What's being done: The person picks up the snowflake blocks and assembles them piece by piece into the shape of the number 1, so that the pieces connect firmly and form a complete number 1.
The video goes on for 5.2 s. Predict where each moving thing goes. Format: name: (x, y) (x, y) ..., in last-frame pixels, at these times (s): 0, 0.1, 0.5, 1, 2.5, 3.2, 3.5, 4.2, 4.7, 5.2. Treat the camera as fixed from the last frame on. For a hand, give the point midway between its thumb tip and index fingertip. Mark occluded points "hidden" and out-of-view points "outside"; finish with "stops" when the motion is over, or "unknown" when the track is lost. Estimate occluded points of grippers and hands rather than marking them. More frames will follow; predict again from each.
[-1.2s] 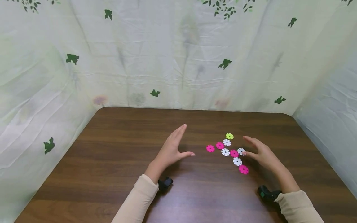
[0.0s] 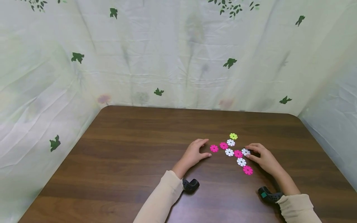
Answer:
pink snowflake block: (214, 148) (214, 148) (214, 148) (214, 148) (202, 135) (203, 137) (203, 137) (205, 138) (203, 137) (200, 140)
white snowflake block: (246, 152) (246, 152) (246, 152) (246, 151) (224, 132) (213, 135) (213, 135) (212, 136) (211, 135) (208, 138)
left hand: (205, 147) (205, 147) (208, 148) (210, 147) (197, 136) (199, 138) (199, 138) (200, 138) (200, 136) (203, 139)
right hand: (240, 152) (239, 152) (240, 152) (241, 150) (220, 132) (209, 135) (209, 135) (209, 136) (207, 135) (204, 137)

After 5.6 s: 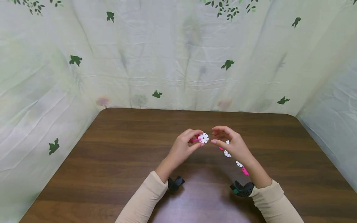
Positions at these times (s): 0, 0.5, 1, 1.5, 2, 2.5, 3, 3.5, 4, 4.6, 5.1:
pink snowflake block: (246, 171) (246, 171) (246, 171) (248, 171) (246, 165) (236, 149) (225, 141) (214, 137) (212, 136) (209, 136) (208, 136)
right hand: (207, 136) (231, 148) (241, 167) (243, 171) (240, 163) (233, 150) (222, 143) (211, 139) (208, 137) (206, 138) (205, 138)

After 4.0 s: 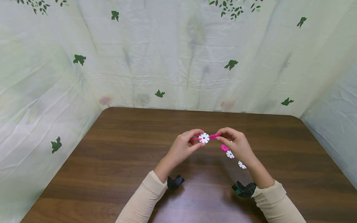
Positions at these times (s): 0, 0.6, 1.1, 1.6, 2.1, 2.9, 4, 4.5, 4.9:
pink snowflake block: (214, 136) (211, 137) (210, 137) (210, 140) (208, 142) (205, 138) stops
right hand: (211, 137) (208, 138) (207, 138) (208, 139) (206, 140) (227, 147) (237, 162) stops

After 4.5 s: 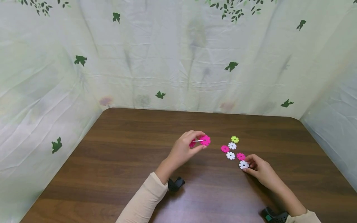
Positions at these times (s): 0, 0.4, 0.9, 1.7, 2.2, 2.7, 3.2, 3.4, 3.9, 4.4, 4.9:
white snowflake block: (244, 165) (243, 163) (238, 154) (219, 143) (216, 141) (215, 141) stops
right hand: (238, 165) (238, 162) (234, 154) (216, 144) (212, 143) stops

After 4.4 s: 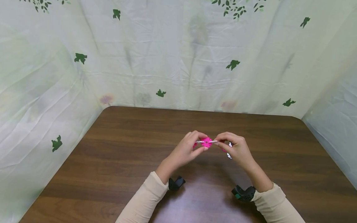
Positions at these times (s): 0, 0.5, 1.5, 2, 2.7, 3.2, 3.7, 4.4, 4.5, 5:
white snowflake block: (200, 142) (200, 141) (197, 149) (196, 148) (194, 147) stops
pink snowflake block: (207, 142) (207, 143) (202, 147) (201, 146) (199, 144) stops
white snowflake block: (214, 142) (214, 142) (210, 146) (209, 145) (208, 144) stops
right hand: (210, 144) (211, 143) (207, 145) (210, 140) (228, 143) (236, 149) (237, 153) (238, 156) (237, 155) (235, 151)

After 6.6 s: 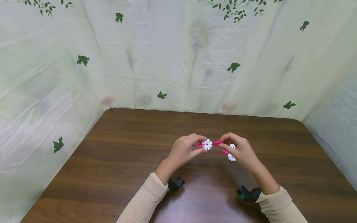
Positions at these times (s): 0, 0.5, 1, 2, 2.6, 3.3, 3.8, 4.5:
white snowflake block: (208, 144) (207, 144) (207, 146) (206, 146) (204, 148) (201, 146) stops
pink snowflake block: (218, 143) (216, 144) (215, 145) (214, 145) (211, 147) (208, 145) stops
right hand: (214, 145) (212, 145) (211, 146) (211, 146) (208, 147) (213, 143) (224, 147) (227, 154)

